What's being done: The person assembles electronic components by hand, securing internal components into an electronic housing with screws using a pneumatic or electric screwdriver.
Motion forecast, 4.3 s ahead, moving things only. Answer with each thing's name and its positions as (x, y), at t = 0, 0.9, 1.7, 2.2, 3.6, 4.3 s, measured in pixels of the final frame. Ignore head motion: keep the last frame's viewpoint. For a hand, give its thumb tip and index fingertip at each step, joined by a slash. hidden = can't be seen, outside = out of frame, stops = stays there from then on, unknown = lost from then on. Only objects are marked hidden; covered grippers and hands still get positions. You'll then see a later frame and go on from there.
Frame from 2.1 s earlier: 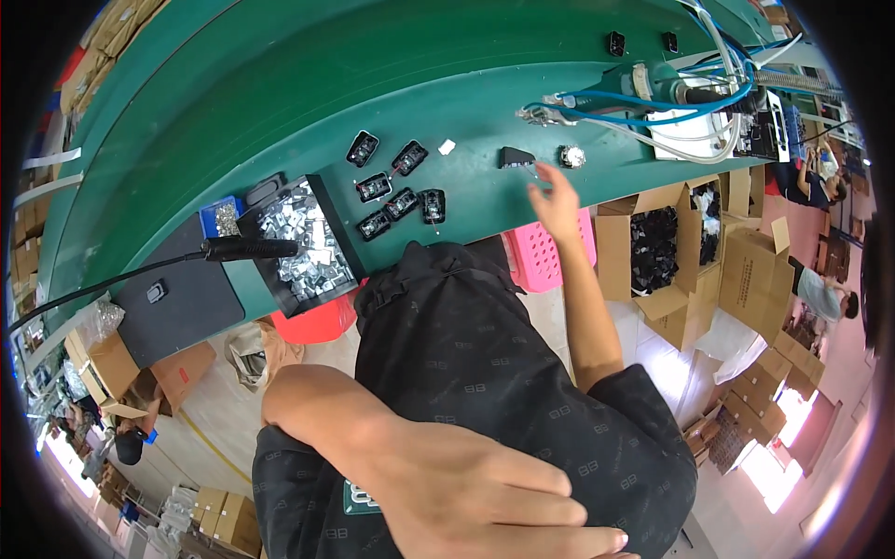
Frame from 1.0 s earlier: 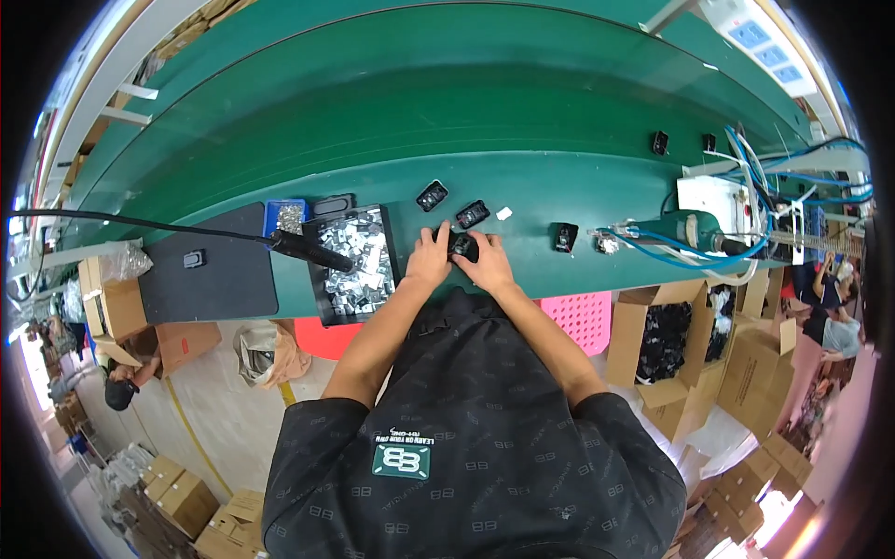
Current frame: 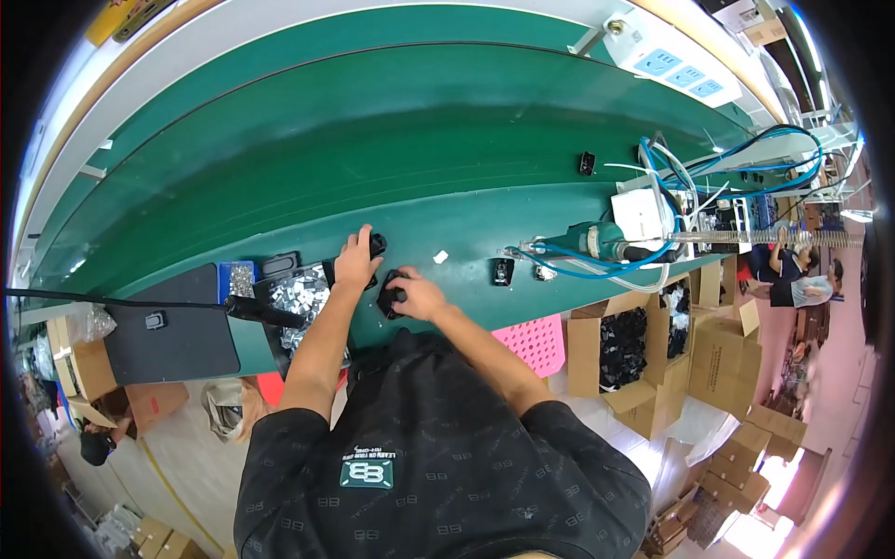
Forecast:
bunch of black housings: (373, 247) (358, 347) (313, 407) (282, 412) (214, 302) (208, 308)
bunch of black housings: (393, 293) (354, 365) (301, 406) (403, 317) (121, 373) (116, 367)
left hand: (378, 262)/(367, 228) (373, 357)/(342, 346) (319, 404)/(303, 407) (287, 406)/(267, 409) (216, 315)/(198, 300) (201, 312)/(188, 308)
right hand: (396, 308)/(390, 287) (422, 285)/(414, 276) (384, 297)/(371, 289) (417, 272)/(405, 262) (225, 318)/(225, 305) (221, 316)/(209, 291)

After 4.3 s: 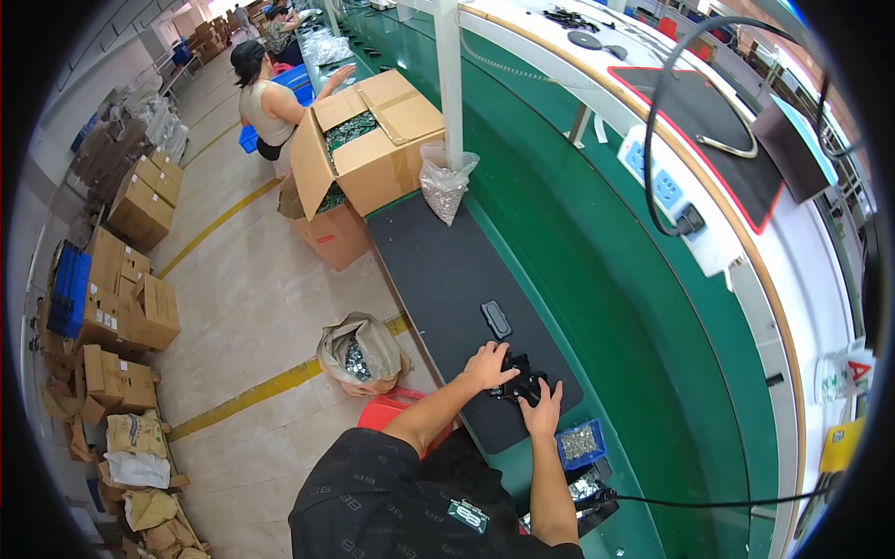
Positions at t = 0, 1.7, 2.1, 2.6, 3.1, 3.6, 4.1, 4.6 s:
red plastic stool: (389, 412) (418, 441) (423, 442) (428, 422) (434, 400) (467, 441) (462, 436) hidden
left hand: (515, 373)/(505, 344) (413, 432)/(432, 400) (413, 418)/(421, 395) (436, 428)/(450, 405) (448, 432)/(465, 402) (437, 430)/(456, 395) (419, 423)/(435, 387) (416, 412)/(432, 384)
right hand: (521, 402)/(541, 380) (405, 414)/(414, 406) (411, 460)/(419, 450) (444, 481)/(453, 471) (467, 445)/(478, 434) (493, 431)/(488, 422) (496, 437)/(499, 431) (458, 509)/(466, 497)

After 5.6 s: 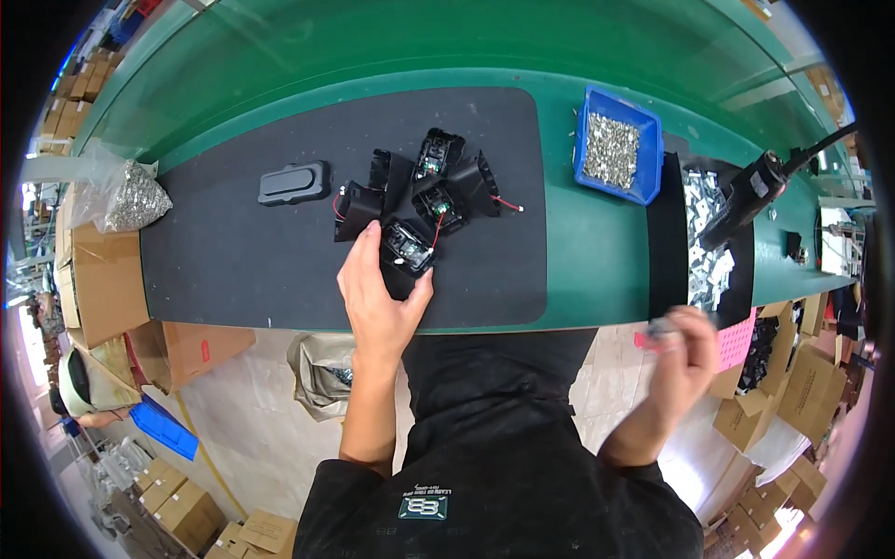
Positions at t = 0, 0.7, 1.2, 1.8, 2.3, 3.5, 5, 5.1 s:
black electric screwdriver: (744, 200) (744, 200) (744, 200) (744, 200) (744, 200) (794, 316) (796, 378) (775, 381)
black housing with circuit board: (407, 249) (513, 311) (508, 298) (508, 295) (511, 296) (509, 285) stops
small metal plate: (659, 330) (520, 307) (510, 302) (507, 291) (514, 288) hidden (520, 281) (520, 281)
small silver screw: hidden hidden hidden hidden hidden hidden (606, 346) (588, 346)
left hand: (428, 275)/(378, 226) (504, 333)/(503, 285) (499, 327)/(499, 268) (499, 324)/(503, 265) (505, 323)/(506, 265) (616, 159)/(610, 149) (596, 347)/(601, 340) (584, 356)/(592, 342)
right hand: (662, 332)/(672, 314) (519, 310)/(539, 284) (519, 299)/(530, 273) (511, 298)/(521, 265) (519, 293)/(527, 264) (812, 283)/(836, 270) (823, 420)/(855, 342) (808, 431)/(848, 322)

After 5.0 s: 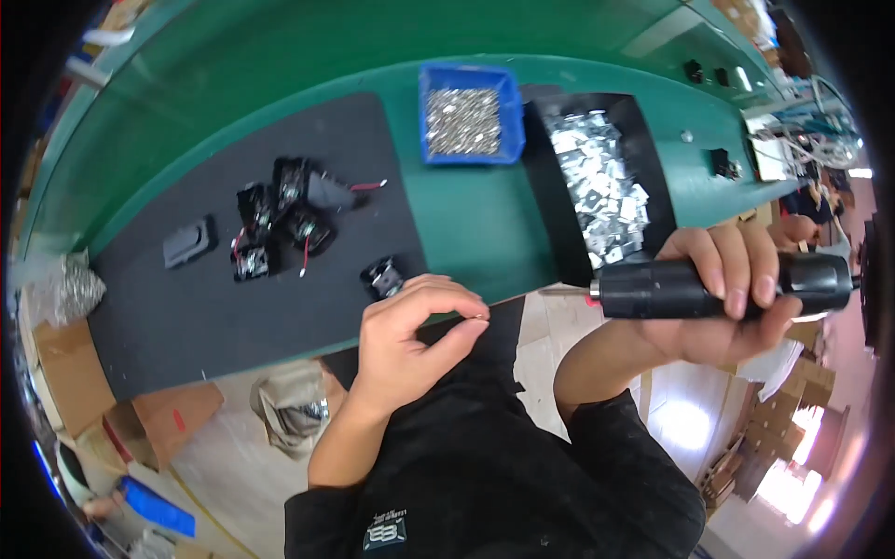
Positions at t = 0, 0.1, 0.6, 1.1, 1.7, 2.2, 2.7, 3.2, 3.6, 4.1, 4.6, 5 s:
black electric screwdriver: (720, 286) (670, 302) (616, 333) (630, 339) (630, 366) (623, 369) (606, 378) (592, 397) (578, 388) (599, 373) (605, 365) (596, 364)
small silver screw: (485, 319) (466, 324) (460, 350) (466, 353) (471, 355) hidden hidden hidden hidden (458, 349) stops
left hand: (476, 322)/(474, 314) (468, 335)/(466, 319) (469, 355)/(465, 337) (471, 359)/(463, 347) (474, 357)/(463, 349) (453, 349)/(466, 342) (442, 337)/(467, 341) (439, 333)/(463, 340) (432, 341)/(460, 349) (446, 356)/(455, 342) (451, 364)/(459, 351) (452, 362)/(460, 349)
right hand: (793, 323)/(805, 214) (769, 346)/(780, 190) (719, 405)/(762, 280) (712, 415)/(761, 290) (670, 462)/(737, 368) (675, 466)/(753, 341) (633, 474)/(675, 414) (618, 485)/(653, 441) (604, 471)/(625, 427) (645, 460)/(676, 404) (663, 452)/(695, 382) (653, 451)/(683, 382)

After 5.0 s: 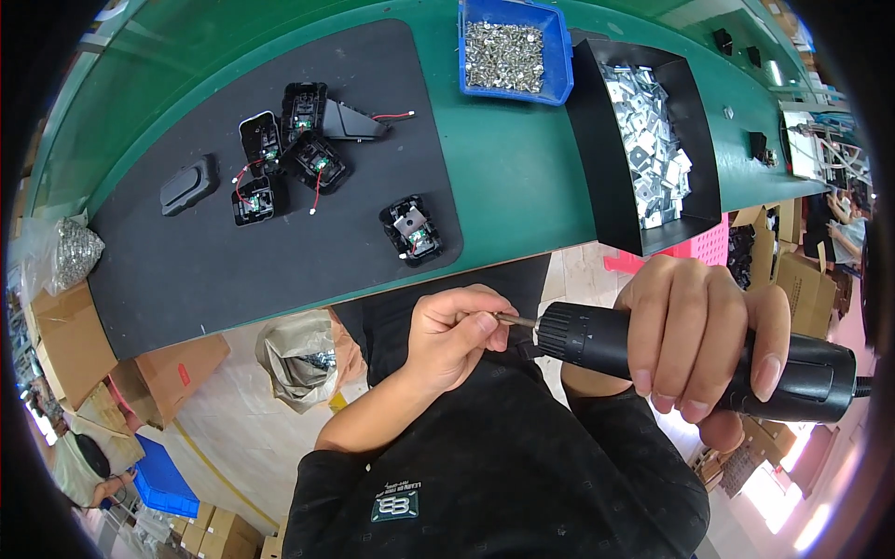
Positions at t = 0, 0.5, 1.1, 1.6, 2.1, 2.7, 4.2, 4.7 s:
black electric screwdriver: (695, 358) (693, 361) (627, 293) (548, 234) (517, 226) (461, 271) (743, 224) (737, 216)
black housing with circuit board: (411, 229) (411, 229) (411, 229) (418, 237) (418, 238) (420, 238) (419, 87) (357, 34)
small metal plate: (410, 222) (410, 222) (410, 222) (418, 227) (419, 225) hidden (412, 76) (357, 28)
small silver screw: (494, 316) (497, 313) (428, 265) (379, 242) hidden hidden hidden hidden
left hand: (484, 321)/(496, 308) (492, 330)/(499, 293) (430, 265)/(389, 182) (444, 263)/(410, 186) (447, 263)/(412, 187) (450, 262)/(413, 187) (442, 127)/(391, 35) (365, 53)/(332, 3)
right hand: (708, 456)/(762, 388) (696, 455)/(747, 396) (579, 319)/(639, 202) (479, 224)/(539, 143) (457, 220)/(514, 136) (430, 276)/(474, 219) (711, 195)/(735, 172) (695, 188)/(723, 167)

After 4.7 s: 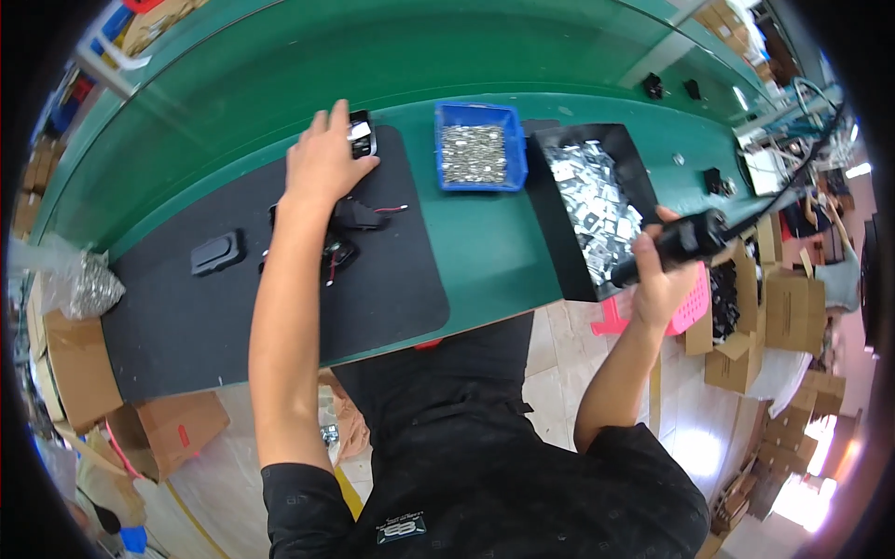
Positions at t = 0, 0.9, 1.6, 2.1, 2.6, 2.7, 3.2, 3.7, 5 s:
black electric screwdriver: (674, 246) (601, 137) stops
black housing with circuit board: (358, 215) (412, 255) (474, 319) (461, 335) (457, 332) (460, 338) (455, 326) (495, 268) (493, 259)
black housing with circuit board: (337, 253) (337, 253) (337, 253) (337, 253) (337, 253) (337, 253) (337, 253) (327, 260) (461, 310)
small metal plate: hidden (589, 266) (516, 309) (488, 322) (461, 334) (457, 336) (450, 324) (492, 261) (491, 257)
left hand: (366, 154)/(340, 109) (398, 285)/(398, 270) (465, 344)/(470, 295) (444, 345)/(455, 301) (441, 340)/(452, 286) (444, 347)/(448, 284) (442, 334)/(448, 289) (342, 279)/(299, 223) (468, 345)/(456, 277)
right hand: (635, 234)/(660, 210) (596, 265)/(603, 258) (541, 316)/(541, 294) (478, 331)/(478, 318) (463, 340)/(460, 306) (460, 341)/(461, 311) (462, 327)/(452, 299) (501, 269)/(506, 242) (503, 315)/(506, 301)

